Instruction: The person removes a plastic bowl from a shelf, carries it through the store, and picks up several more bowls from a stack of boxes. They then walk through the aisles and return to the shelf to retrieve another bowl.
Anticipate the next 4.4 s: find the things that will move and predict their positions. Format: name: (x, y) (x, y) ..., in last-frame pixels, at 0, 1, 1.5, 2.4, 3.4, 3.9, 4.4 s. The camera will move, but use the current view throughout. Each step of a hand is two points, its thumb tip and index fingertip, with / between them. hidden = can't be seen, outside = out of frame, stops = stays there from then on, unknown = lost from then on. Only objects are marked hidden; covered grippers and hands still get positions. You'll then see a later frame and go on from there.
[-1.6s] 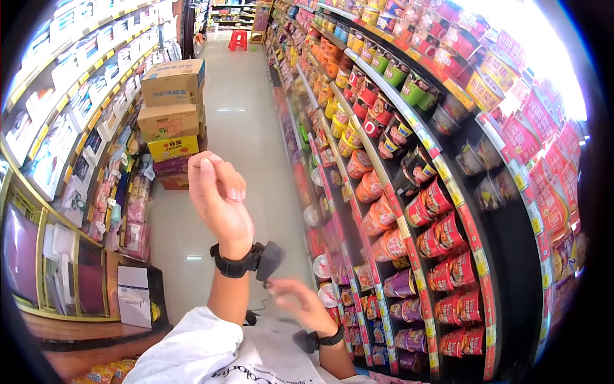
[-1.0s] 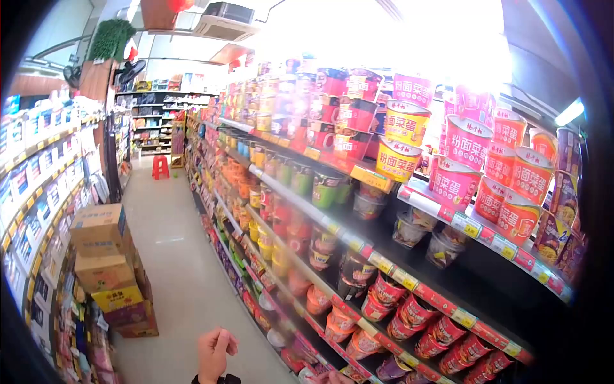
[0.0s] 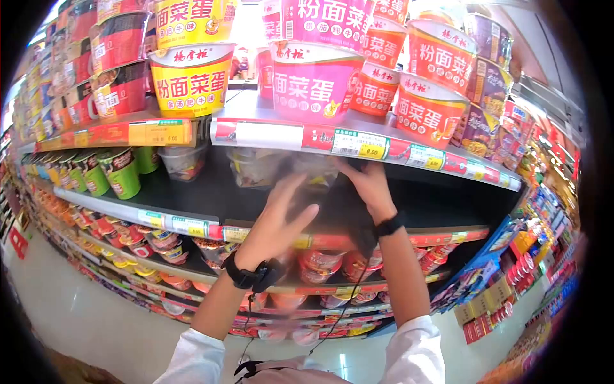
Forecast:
clear plastic noodle bowl with yes! label: (317, 169) (322, 193) (351, 357) (467, 369) (471, 324) (427, 356) (331, 378)
left hand: (313, 210)/(306, 174) (310, 234)/(290, 175) (333, 374)/(363, 331) (455, 375)/(473, 350) (466, 340)/(464, 309) (424, 380)/(409, 356) outside/(305, 382)
right hand: (336, 165)/(347, 141) (308, 229)/(362, 179) (350, 383)/(380, 359) outside/(477, 377) (474, 341)/(481, 320) (439, 371)/(441, 341) outside/(358, 354)

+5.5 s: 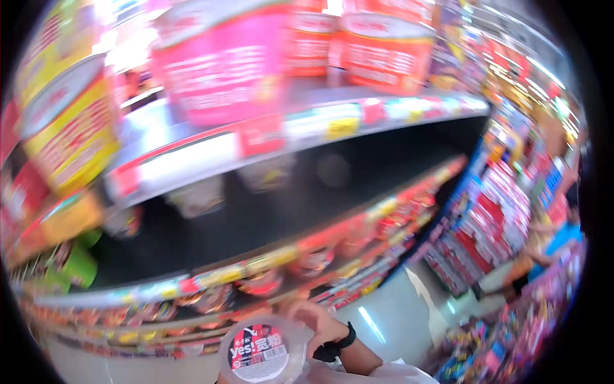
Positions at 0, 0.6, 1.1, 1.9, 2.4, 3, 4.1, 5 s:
clear plastic noodle bowl with yes! label: (261, 352) (245, 346) (154, 323) (144, 322) (190, 341) (316, 281) (461, 220) (466, 216)
left hand: (263, 363)/(241, 333) (233, 362)/(234, 322) (124, 328)/(161, 303) (113, 332)/(136, 297) (148, 332)/(181, 318) (264, 283)/(296, 281) (447, 228)/(443, 226) (459, 215)/(454, 210)
right hand: (307, 357)/(283, 317) (277, 352)/(274, 327) (183, 327)/(182, 316) (168, 329)/(169, 322) (220, 362)/(222, 360) (272, 339)/(268, 331) (414, 291)/(410, 286) (471, 230)/(473, 222)

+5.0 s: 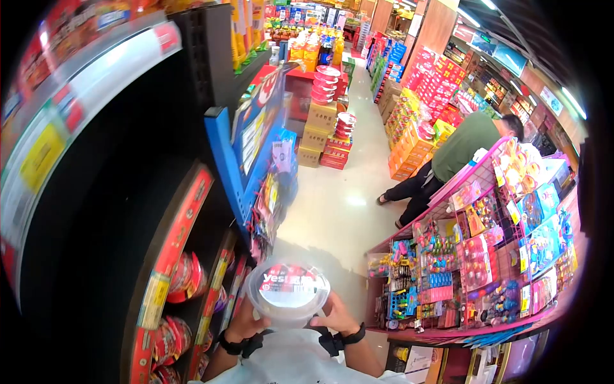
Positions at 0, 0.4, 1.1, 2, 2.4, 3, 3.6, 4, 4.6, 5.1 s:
clear plastic noodle bowl with yes! label: (288, 291) (354, 184) (419, 115) (414, 79) (425, 79) (424, 72) (422, 69) (426, 75) (430, 78) (428, 87)
left hand: (271, 321)/(263, 279) (317, 251)/(303, 219) (392, 158)/(387, 143) (395, 106)/(396, 100) (405, 98)/(404, 95) (409, 89)/(408, 89) (410, 80)/(409, 82) (413, 83)/(412, 84) (417, 88)/(418, 89) (418, 95)/(419, 96)
right hand: (307, 326)/(308, 278) (345, 248)/(340, 221) (404, 172)/(404, 157) (404, 113)/(412, 110) (416, 104)/(420, 99) (418, 92)/(423, 89) (415, 86)/(420, 85) (419, 89)/(423, 89) (423, 87)/(430, 89) (418, 95)/(421, 101)

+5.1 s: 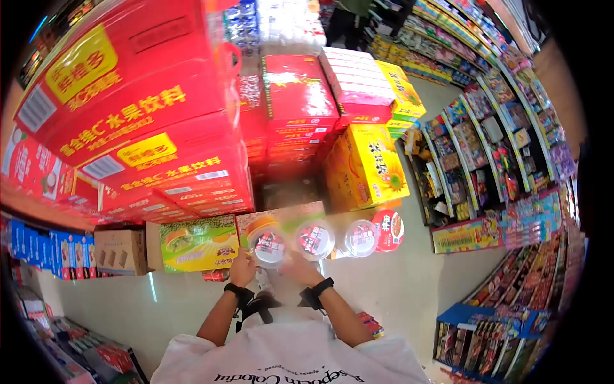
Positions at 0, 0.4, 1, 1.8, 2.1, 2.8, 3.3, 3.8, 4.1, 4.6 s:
clear plastic noodle bowl with yes! label: (268, 248) (303, 261) (381, 304) hidden hidden hidden hidden hidden hidden hidden
left hand: (253, 259)/(247, 250) (276, 265)/(265, 248) (427, 334)/(429, 328) (475, 310)/(471, 308) (497, 290)/(492, 289) (514, 290)/(511, 291) (521, 292)/(518, 291) (532, 283)/(528, 283) (534, 278)/(531, 277) (533, 279)/(531, 277)
right hand: (280, 269)/(286, 249) (318, 283)/(318, 270) (463, 325)/(461, 323) (496, 300)/(495, 299) (509, 287)/(508, 286) (522, 293)/(522, 292) (528, 291)/(527, 291) (537, 283)/(537, 283) (537, 274)/(537, 274) (539, 272)/(539, 271)

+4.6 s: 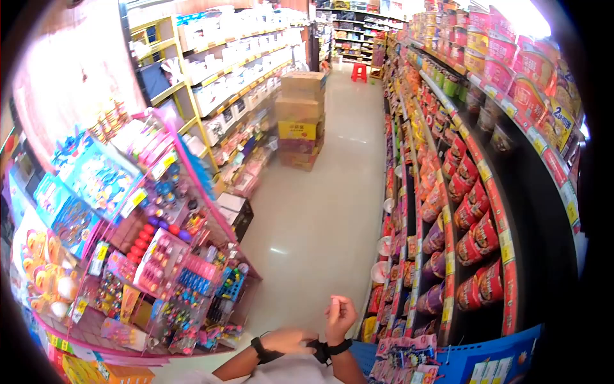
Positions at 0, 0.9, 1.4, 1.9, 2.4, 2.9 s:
left hand: (314, 351)/(309, 346) (351, 217)/(350, 219) (385, 176)/(386, 180) (429, 136)/(431, 138) (451, 110)/(452, 109) (457, 90)/(466, 91)
right hand: (334, 299)/(331, 299) (433, 194)/(433, 194) (477, 149)/(480, 148) (483, 143)/(487, 145) (481, 134)/(486, 136) (485, 110)/(493, 112)

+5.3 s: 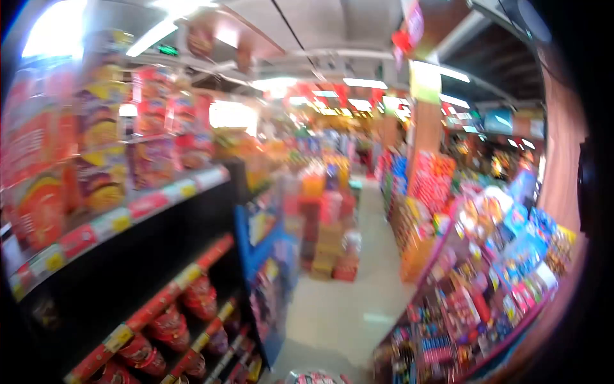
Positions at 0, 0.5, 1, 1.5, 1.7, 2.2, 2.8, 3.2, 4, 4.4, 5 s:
clear plastic noodle bowl with yes! label: (317, 378) (361, 317) (381, 255) (402, 214) (403, 206) (394, 185) (401, 181) (411, 178) (406, 172) (408, 174) (415, 180)
left hand: outside/(284, 380) (336, 334)/(337, 318) (361, 292)/(366, 282) (388, 234)/(386, 232) (389, 227)/(389, 224) (383, 205)/(384, 203) (392, 196)/(393, 193) (401, 191)/(402, 190) (399, 182)/(400, 181) (401, 184)/(403, 184) (408, 187)/(408, 188)
right hand: outside/(330, 379) (357, 360)/(370, 339) (380, 286)/(392, 280) (399, 239)/(404, 236) (401, 227)/(406, 223) (395, 201)/(399, 197) (402, 196)/(406, 194) (411, 192)/(414, 190) (407, 184)/(409, 183) (408, 184)/(411, 185) (415, 189)/(418, 189)

